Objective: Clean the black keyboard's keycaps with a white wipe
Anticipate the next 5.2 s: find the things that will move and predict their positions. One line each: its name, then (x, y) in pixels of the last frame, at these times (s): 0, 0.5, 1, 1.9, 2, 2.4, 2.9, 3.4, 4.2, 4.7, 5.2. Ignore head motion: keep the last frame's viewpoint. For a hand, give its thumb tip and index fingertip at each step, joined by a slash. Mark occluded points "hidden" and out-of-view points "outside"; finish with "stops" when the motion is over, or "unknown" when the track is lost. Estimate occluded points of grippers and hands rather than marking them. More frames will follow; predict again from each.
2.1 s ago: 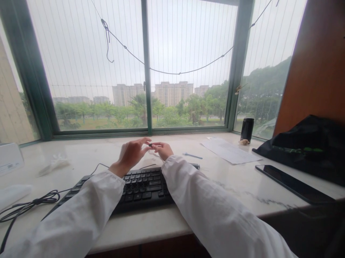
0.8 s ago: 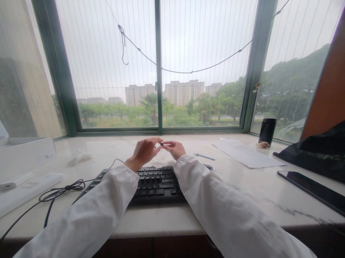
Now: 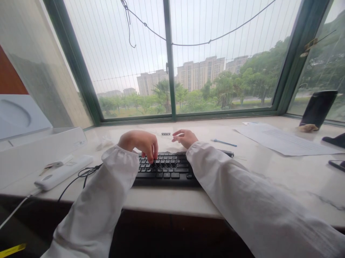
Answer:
left hand: (152, 164)/(155, 160) (151, 168)/(155, 163) (150, 167)/(155, 163) (154, 166)/(153, 158) (153, 166)/(151, 156) (153, 166)/(152, 153) (155, 167)/(151, 157) (153, 167)/(155, 162) (152, 167)/(155, 162) (152, 168)/(152, 160) (151, 167)/(152, 160)
right hand: (174, 138)/(173, 136) (173, 138)/(171, 137) (173, 139)/(171, 138) (172, 138)/(170, 138) (173, 138)/(171, 137) (172, 138)/(170, 138) (160, 160)/(162, 157) (156, 165)/(155, 162) stops

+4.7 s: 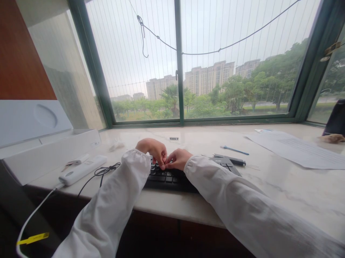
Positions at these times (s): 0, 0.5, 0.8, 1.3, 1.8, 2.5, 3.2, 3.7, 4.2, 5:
black keycap: (171, 138) (171, 138) (171, 138) (171, 138) (171, 138) (171, 138) (171, 138) (168, 134) (182, 135) (181, 139)
white wipe: (186, 154) (186, 154) (186, 154) (186, 154) (186, 154) (186, 154) hidden hidden hidden (183, 146)
left hand: (162, 172)/(162, 164) (161, 171)/(161, 163) (160, 172)/(161, 162) (160, 174)/(161, 163) (160, 163)/(158, 155) (160, 143)/(158, 141) (170, 140)/(170, 136) (170, 136)/(168, 135) (182, 138)/(181, 135) (185, 143)/(184, 139)
right hand: (165, 168)/(166, 165) (164, 168)/(166, 166) (164, 168)/(167, 168) (161, 169)/(164, 169) (167, 159)/(168, 159) (181, 159)/(184, 156) (186, 156)/(181, 151) unknown

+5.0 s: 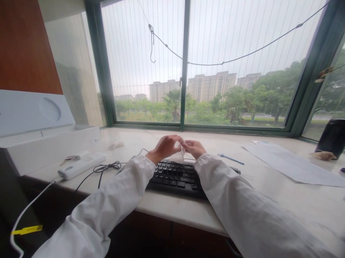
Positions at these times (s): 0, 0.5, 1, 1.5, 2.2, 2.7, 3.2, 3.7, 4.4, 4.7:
black keycap: (180, 143) (180, 144) (183, 140) (180, 141) (182, 142) (181, 141) (179, 142) (169, 162) (164, 172) (165, 171)
white wipe: (183, 150) (183, 151) (178, 147) (184, 154) (186, 153) (191, 144) (183, 156) (183, 156) hidden hidden
left hand: (184, 147)/(183, 144) (182, 147)/(182, 144) (182, 142)/(182, 139) (181, 145)/(180, 142) (184, 144)/(180, 143) (181, 143)/(181, 140) (178, 144)/(181, 140) (167, 163)/(172, 162) (163, 174)/(164, 169) (164, 174)/(165, 169)
right hand: (179, 142)/(180, 143) (179, 143)/(179, 145) (184, 138)/(179, 139) (182, 139)/(181, 143) (182, 136)/(179, 145) (196, 136)/(197, 140) (181, 143)/(181, 145) (175, 151)/(176, 155) (175, 154)/(175, 157) (175, 155)/(175, 157)

